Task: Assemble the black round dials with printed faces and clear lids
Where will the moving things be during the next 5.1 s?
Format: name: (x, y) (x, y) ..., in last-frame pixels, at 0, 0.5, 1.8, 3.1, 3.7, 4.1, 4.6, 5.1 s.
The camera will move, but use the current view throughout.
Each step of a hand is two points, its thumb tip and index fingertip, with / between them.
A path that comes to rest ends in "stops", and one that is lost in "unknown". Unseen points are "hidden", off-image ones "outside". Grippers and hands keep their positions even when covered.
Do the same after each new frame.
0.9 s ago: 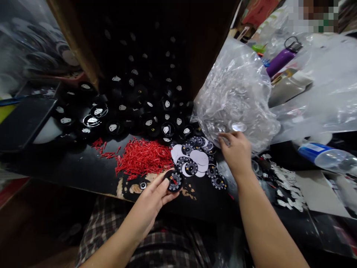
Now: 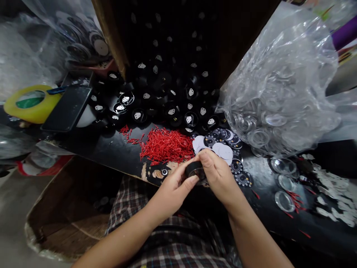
black round dial case: (195, 170) (182, 173) hidden hidden hidden hidden hidden hidden
black round dial case: hidden hidden (185, 168) (173, 172) (173, 165) (181, 161) (182, 164) (182, 169)
printed dial face: hidden hidden (212, 160) (174, 172) (174, 164) (182, 161) (184, 164) (183, 165)
left hand: (198, 177)/(200, 157) (189, 179)/(191, 164) (177, 162)/(186, 158) (174, 173)/(175, 164) (175, 165)/(177, 160) (185, 165)/(184, 154) (187, 170)/(186, 159) (183, 177)/(184, 161)
right hand: (199, 153)/(197, 168) (189, 154)/(183, 168) (217, 160)/(220, 155) (195, 159)/(193, 159) (187, 165)/(189, 167) (189, 167)/(188, 171) (191, 168)/(190, 176) (187, 173)/(190, 185)

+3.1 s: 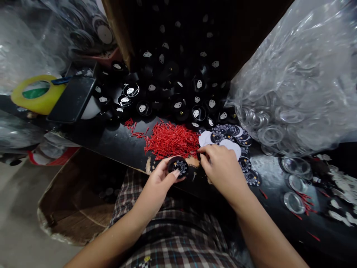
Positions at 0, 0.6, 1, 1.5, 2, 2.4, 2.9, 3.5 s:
black round dial case: (178, 167) (179, 160) (187, 156) (189, 159) (188, 165) (187, 159) (198, 158) (203, 162)
printed dial face: (179, 167) (179, 159) (188, 156) (191, 160) (189, 160) (188, 160) (196, 161) (204, 162)
red dial needle: hidden (191, 156) (190, 161) (191, 162) hidden hidden hidden (204, 163)
left hand: (180, 168)/(180, 159) (181, 160)/(183, 155) (191, 160)/(190, 149) (193, 166)/(193, 155) (189, 172)/(190, 157) (191, 167)/(191, 151) (198, 165)/(195, 149) (201, 159)/(205, 155)
right hand: (201, 155)/(198, 155) (192, 160)/(195, 163) (196, 163)/(195, 167) (197, 164)/(197, 172) (194, 169)/(196, 181) (197, 166)/(192, 164) (208, 162)/(207, 167) (255, 144)/(252, 137)

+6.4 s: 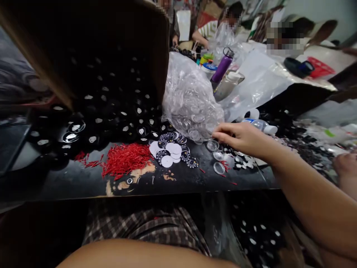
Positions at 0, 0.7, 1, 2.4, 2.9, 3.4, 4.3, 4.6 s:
clear round lid: (219, 168) (219, 168) (219, 168) (198, 155) (232, 212) hidden hidden hidden
right hand: (210, 137)/(211, 141) (210, 174)/(210, 178) (234, 174)/(234, 175) (204, 152)/(201, 158) (235, 204)/(239, 213) (226, 166)/(219, 164) (194, 125)/(195, 126) (173, 106)/(175, 101)

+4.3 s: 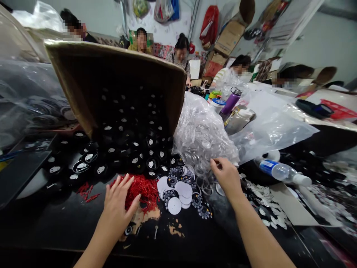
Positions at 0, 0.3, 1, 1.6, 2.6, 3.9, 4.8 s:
black round dial case: hidden hidden hidden hidden (103, 196) (143, 213) (155, 222)
plastic bag of clear lids: (202, 134) (202, 135) (202, 143) stops
left hand: (138, 196)/(135, 180) (215, 229)/(220, 205) unknown
right hand: (208, 161)/(208, 161) (185, 136)/(187, 131) (197, 152)/(195, 150) (149, 130)/(153, 127) (165, 199)/(163, 181) (159, 222)/(155, 212) (158, 214)/(159, 215)

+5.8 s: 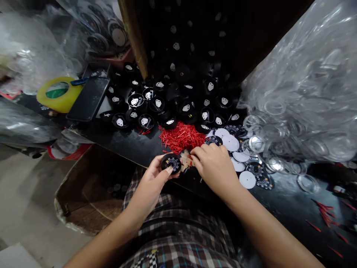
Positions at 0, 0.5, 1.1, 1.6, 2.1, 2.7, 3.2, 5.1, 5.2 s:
black round dial case: (171, 164) (182, 159) (195, 158) (194, 163) (192, 159) (204, 158) (209, 161) hidden hidden
black round dial case: (146, 122) (146, 122) (146, 122) (146, 122) (146, 122) (146, 122) (146, 122) hidden (159, 133)
printed dial face: (172, 164) (183, 159) (197, 159) hidden hidden (208, 159) (211, 161) hidden hidden
red dial needle: hidden (195, 157) (197, 162) hidden hidden (208, 160) (211, 162) hidden hidden
clear round lid: hidden hidden hidden hidden hidden (273, 152) (213, 160) hidden hidden
left hand: (174, 165)/(174, 158) (182, 159)/(183, 152) (199, 164)/(200, 152) (195, 169)/(198, 155) (195, 164)/(194, 151) (202, 158)/(204, 149) (209, 158)/(215, 153) unknown
right hand: (193, 155)/(193, 156) (198, 161)/(198, 164) (202, 165)/(202, 172) (201, 169)/(206, 181) (204, 162)/(201, 167) (275, 152)/(272, 145) (221, 163)/(215, 150) (224, 164)/(222, 158) (223, 160)/(227, 148)

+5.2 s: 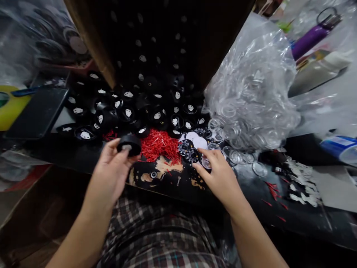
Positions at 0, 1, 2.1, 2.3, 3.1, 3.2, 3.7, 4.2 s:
black round dial case: (129, 145) (166, 166) (171, 172) (174, 179) (155, 170) (155, 170) (163, 169) (168, 171)
printed dial face: hidden (184, 167) (175, 171) (171, 171) (155, 170) (155, 169) (163, 167) (169, 172)
red dial needle: hidden hidden hidden hidden (166, 168) (169, 171) (168, 174) (170, 175)
left hand: (124, 147)/(119, 140) (158, 166)/(165, 157) (175, 177)/(177, 163) (175, 186)/(181, 170) (153, 172)/(159, 168) (154, 170)/(160, 166) (162, 170)/(159, 155) (169, 177)/(169, 165)
right hand: (195, 162)/(197, 150) (186, 164)/(185, 157) (176, 170)/(184, 171) (179, 178)/(184, 176) (169, 174)/(167, 176) (172, 174)/(171, 175) (174, 176)/(173, 180) (174, 177)/(175, 184)

